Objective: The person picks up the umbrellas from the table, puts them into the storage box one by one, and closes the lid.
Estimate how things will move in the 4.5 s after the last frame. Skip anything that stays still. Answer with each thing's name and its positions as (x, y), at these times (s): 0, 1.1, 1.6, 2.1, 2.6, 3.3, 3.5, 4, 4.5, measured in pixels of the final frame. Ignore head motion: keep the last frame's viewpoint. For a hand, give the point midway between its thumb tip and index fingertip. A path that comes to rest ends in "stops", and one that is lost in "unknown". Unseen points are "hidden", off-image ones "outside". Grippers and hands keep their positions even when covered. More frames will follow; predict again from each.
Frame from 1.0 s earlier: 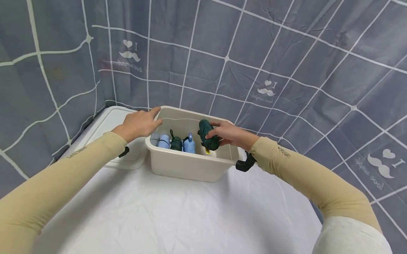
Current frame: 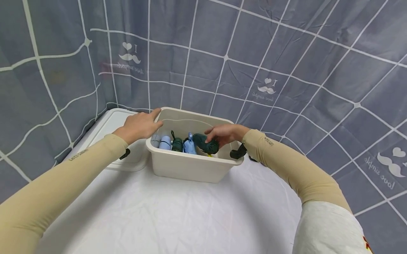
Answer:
right hand: (203, 138) (202, 147) (200, 149) (199, 146) (201, 135) (214, 122) (222, 120) (245, 113) (259, 113)

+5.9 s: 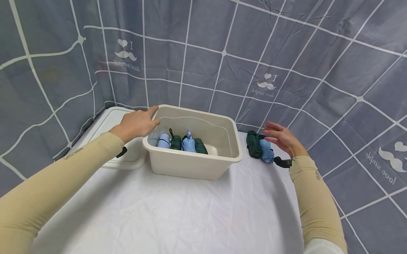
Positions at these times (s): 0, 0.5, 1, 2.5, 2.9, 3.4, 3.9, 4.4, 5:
right hand: (265, 127) (262, 131) (261, 134) (254, 142) (251, 142) (249, 141) (249, 141) (251, 140) (256, 133)

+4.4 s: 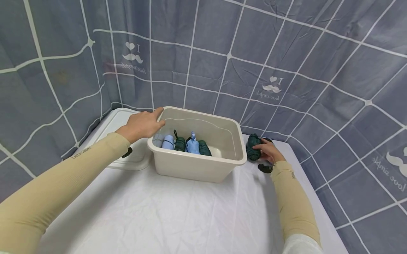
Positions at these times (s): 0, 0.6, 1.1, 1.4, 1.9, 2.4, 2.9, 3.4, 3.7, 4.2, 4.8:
dark green folded umbrella: (253, 147) (258, 140) (260, 135) (262, 132) (264, 125) (262, 121) (254, 117) (241, 119) (234, 122) (224, 134) (219, 139)
right hand: (256, 142) (260, 135) (263, 130) (264, 126) (267, 119) (264, 114) (256, 109) (243, 111) (234, 115) (223, 127) (216, 131)

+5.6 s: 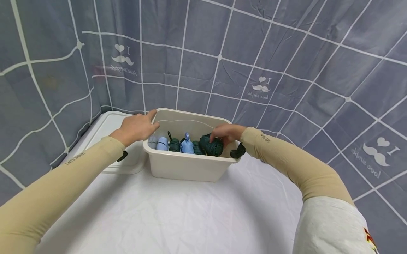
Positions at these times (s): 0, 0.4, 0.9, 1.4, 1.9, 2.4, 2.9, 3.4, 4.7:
right hand: (208, 142) (209, 145) (208, 145) (207, 145) (205, 143) (204, 143) (205, 142) (206, 134) (236, 114)

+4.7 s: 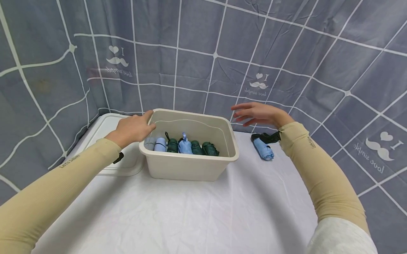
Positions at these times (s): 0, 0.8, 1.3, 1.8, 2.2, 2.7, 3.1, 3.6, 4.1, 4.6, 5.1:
right hand: (232, 112) (254, 115) (261, 123) (264, 130) (266, 134) (269, 137) (268, 141) (266, 145) (264, 147) (262, 145) (263, 143)

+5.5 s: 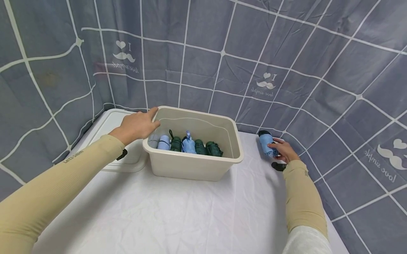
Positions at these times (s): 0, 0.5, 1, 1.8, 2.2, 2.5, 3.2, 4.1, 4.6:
light blue folded umbrella with black cap: (268, 144) (269, 137) (270, 129) (265, 116) (256, 110) (243, 109) (210, 110) (181, 129) (172, 135)
right hand: (269, 142) (270, 134) (272, 125) (265, 110) (256, 104) (244, 102) (209, 104) (177, 122) (167, 128)

